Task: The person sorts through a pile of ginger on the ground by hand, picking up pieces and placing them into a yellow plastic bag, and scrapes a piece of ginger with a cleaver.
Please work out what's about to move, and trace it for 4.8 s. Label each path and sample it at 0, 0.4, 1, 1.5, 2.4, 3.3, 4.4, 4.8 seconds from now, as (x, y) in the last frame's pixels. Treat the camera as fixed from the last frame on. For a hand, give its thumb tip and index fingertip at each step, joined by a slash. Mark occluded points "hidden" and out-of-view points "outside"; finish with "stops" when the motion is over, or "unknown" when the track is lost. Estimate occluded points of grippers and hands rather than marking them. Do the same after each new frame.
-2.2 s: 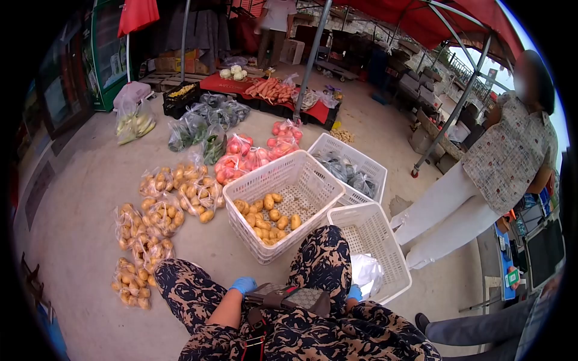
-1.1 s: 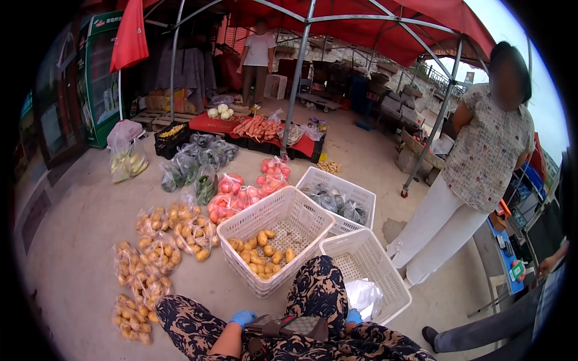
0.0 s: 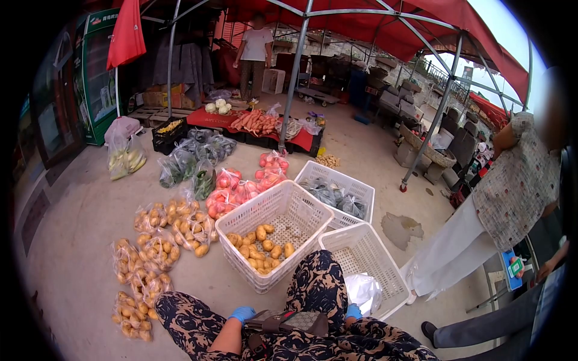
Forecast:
left hand: (256, 315)/(253, 315) (255, 316)/(253, 316) (256, 317)/(254, 317) (256, 315)/(254, 315) (257, 312)/(255, 312) (247, 293)/(247, 294) (244, 282)/(241, 295) (239, 287)/(239, 300)
right hand: (351, 305)/(353, 307) (351, 305)/(353, 306) (351, 305)/(353, 306) (352, 303)/(354, 304) (354, 300)/(355, 302) (348, 307)/(350, 306) (352, 298)/(361, 297) (351, 298)/(353, 300)

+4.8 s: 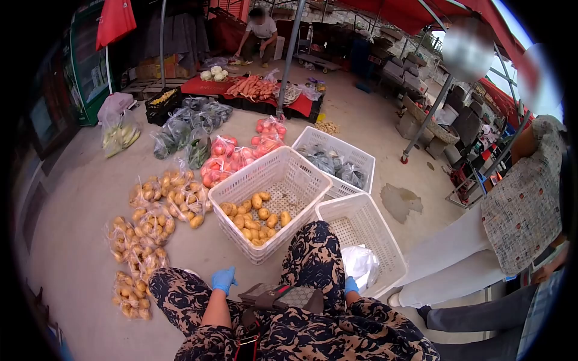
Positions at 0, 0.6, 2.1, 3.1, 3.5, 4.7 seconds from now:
left hand: (232, 269)/(232, 282) (240, 278)/(237, 290) (244, 279)/(242, 290) (242, 283)/(244, 283) (245, 285)/(243, 285) (241, 287)/(236, 282)

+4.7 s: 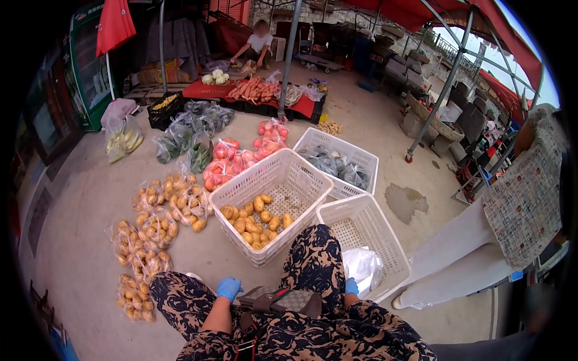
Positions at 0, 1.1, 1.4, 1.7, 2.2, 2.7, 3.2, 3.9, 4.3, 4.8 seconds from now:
left hand: (241, 291)/(236, 286) (241, 283)/(236, 283) (241, 285)/(237, 284) (240, 286)/(237, 284) (240, 285)/(238, 285) (242, 281)/(240, 288) (249, 268)/(248, 271) (252, 263)/(251, 270) (252, 267)/(248, 271) (246, 274)/(245, 274)
right hand: (347, 280)/(350, 281) (347, 279)/(349, 281) (347, 281)/(349, 281) (347, 280)/(349, 281) (346, 280)/(349, 281) (345, 281)/(348, 281) (341, 297)/(347, 296) (342, 292)/(346, 291) (341, 294)/(346, 292) (347, 287)/(350, 287)

